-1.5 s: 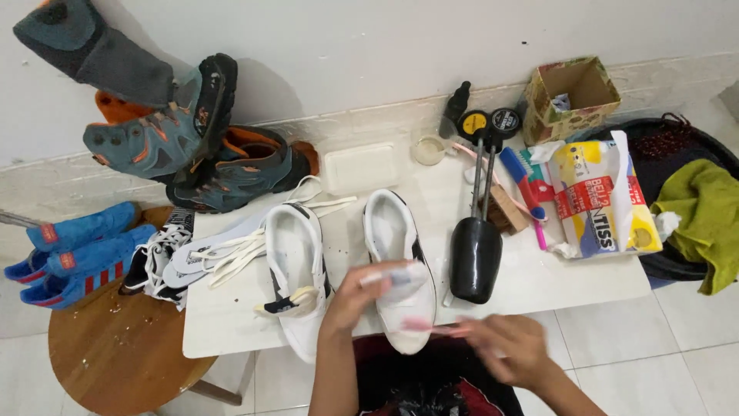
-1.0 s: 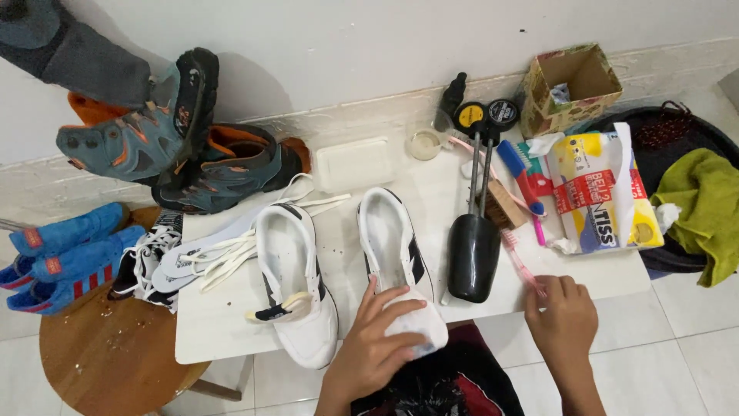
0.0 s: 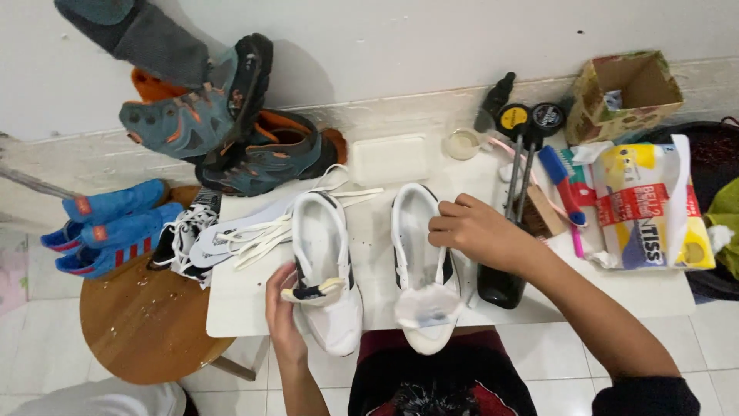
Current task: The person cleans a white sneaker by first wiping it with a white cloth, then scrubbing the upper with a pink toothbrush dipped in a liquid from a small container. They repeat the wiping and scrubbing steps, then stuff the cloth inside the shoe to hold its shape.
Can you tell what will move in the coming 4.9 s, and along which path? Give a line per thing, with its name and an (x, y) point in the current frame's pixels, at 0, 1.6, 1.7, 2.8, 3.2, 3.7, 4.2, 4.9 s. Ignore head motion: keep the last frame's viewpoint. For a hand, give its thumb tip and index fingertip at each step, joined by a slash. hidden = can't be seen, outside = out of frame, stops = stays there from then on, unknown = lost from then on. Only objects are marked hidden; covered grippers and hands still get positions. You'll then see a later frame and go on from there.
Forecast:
white sneaker with black stripes: (424, 266) (398, 273) (401, 274) (400, 282) stops
white sneaker with black stripes and yellowed tongue: (327, 272) (271, 277) stops
white tissue sheet: hidden hidden hidden (471, 283) (438, 266) (425, 224) (419, 235) (395, 246)
left hand: (280, 294)/(286, 264) (455, 390)/(438, 339) (457, 375)/(441, 329) (432, 273)/(430, 249) (395, 245)/(376, 228) (383, 244)/(376, 217) (362, 228)/(366, 219) (362, 253)/(371, 257)
right hand: (455, 224)/(449, 245) (448, 257)/(456, 238) (461, 251)/(470, 235) (496, 228)/(470, 216) (489, 255)/(491, 197) (486, 220)/(485, 210) (462, 209)/(455, 186) (430, 248)/(424, 232)

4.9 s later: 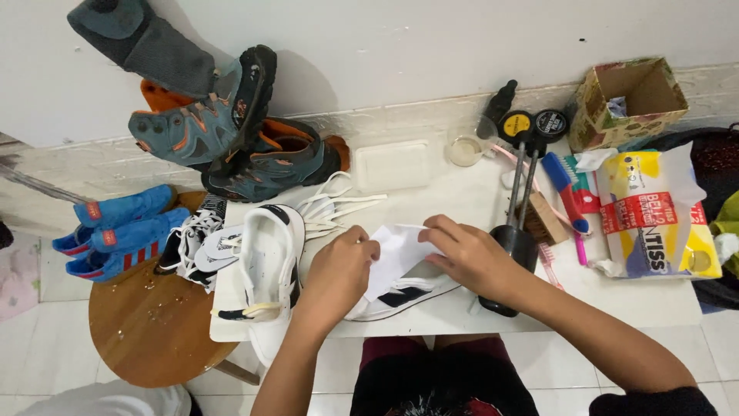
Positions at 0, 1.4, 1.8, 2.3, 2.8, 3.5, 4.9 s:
white sneaker with black stripes: (398, 291) (396, 282) (397, 282) (398, 280) (397, 275) stops
white tissue sheet: (396, 254) (402, 248) (396, 246) (396, 247) (387, 243) (412, 230) (441, 241)
left hand: (363, 261)/(372, 265) (358, 280)/(372, 279) (353, 275)/(367, 274) (368, 284)/(372, 277) (411, 279)/(392, 251) (409, 262)/(396, 247) (432, 296)/(417, 271)
right hand: (431, 256)/(425, 241) (438, 247)/(434, 252) (434, 243)/(432, 247) (447, 234)/(437, 234) (429, 233)/(421, 235) (437, 233)/(434, 226) (422, 206)/(418, 214)

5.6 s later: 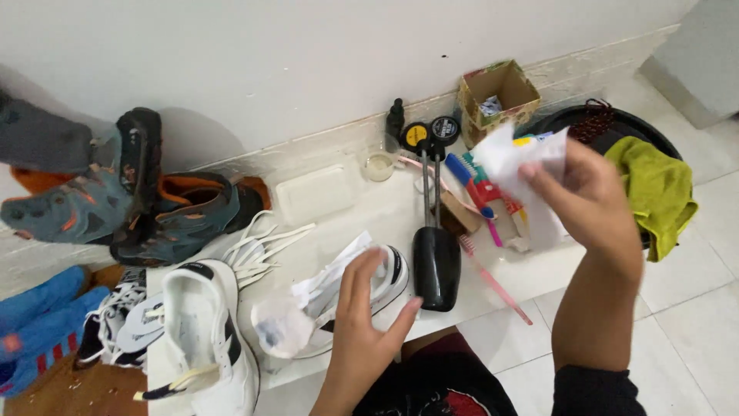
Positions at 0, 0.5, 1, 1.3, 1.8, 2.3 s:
white tissue sheet: (522, 168) (413, 290) (353, 306) (354, 301) (368, 281) (380, 299)
left hand: (413, 299)/(384, 254) (378, 295)/(380, 284) (292, 290)/(297, 283) (290, 293)/(290, 307) (317, 317)/(298, 291) (375, 322)/(350, 271)
right hand: (526, 172)/(531, 180) (434, 225)/(402, 230) (418, 281)/(415, 237) (416, 280)/(420, 236) (428, 267)/(425, 245) (422, 272)/(414, 271)

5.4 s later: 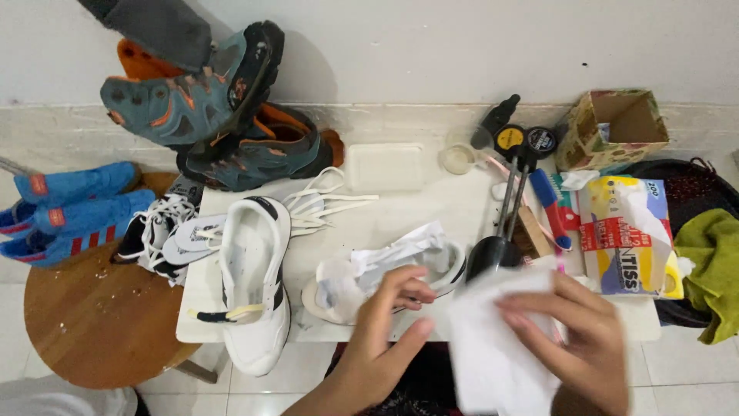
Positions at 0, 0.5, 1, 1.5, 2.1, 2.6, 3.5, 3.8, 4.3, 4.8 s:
white tissue sheet: (502, 341) (494, 323) (487, 306) (480, 290) (468, 289) (456, 264) (435, 274) (437, 254) (446, 262) (452, 258)

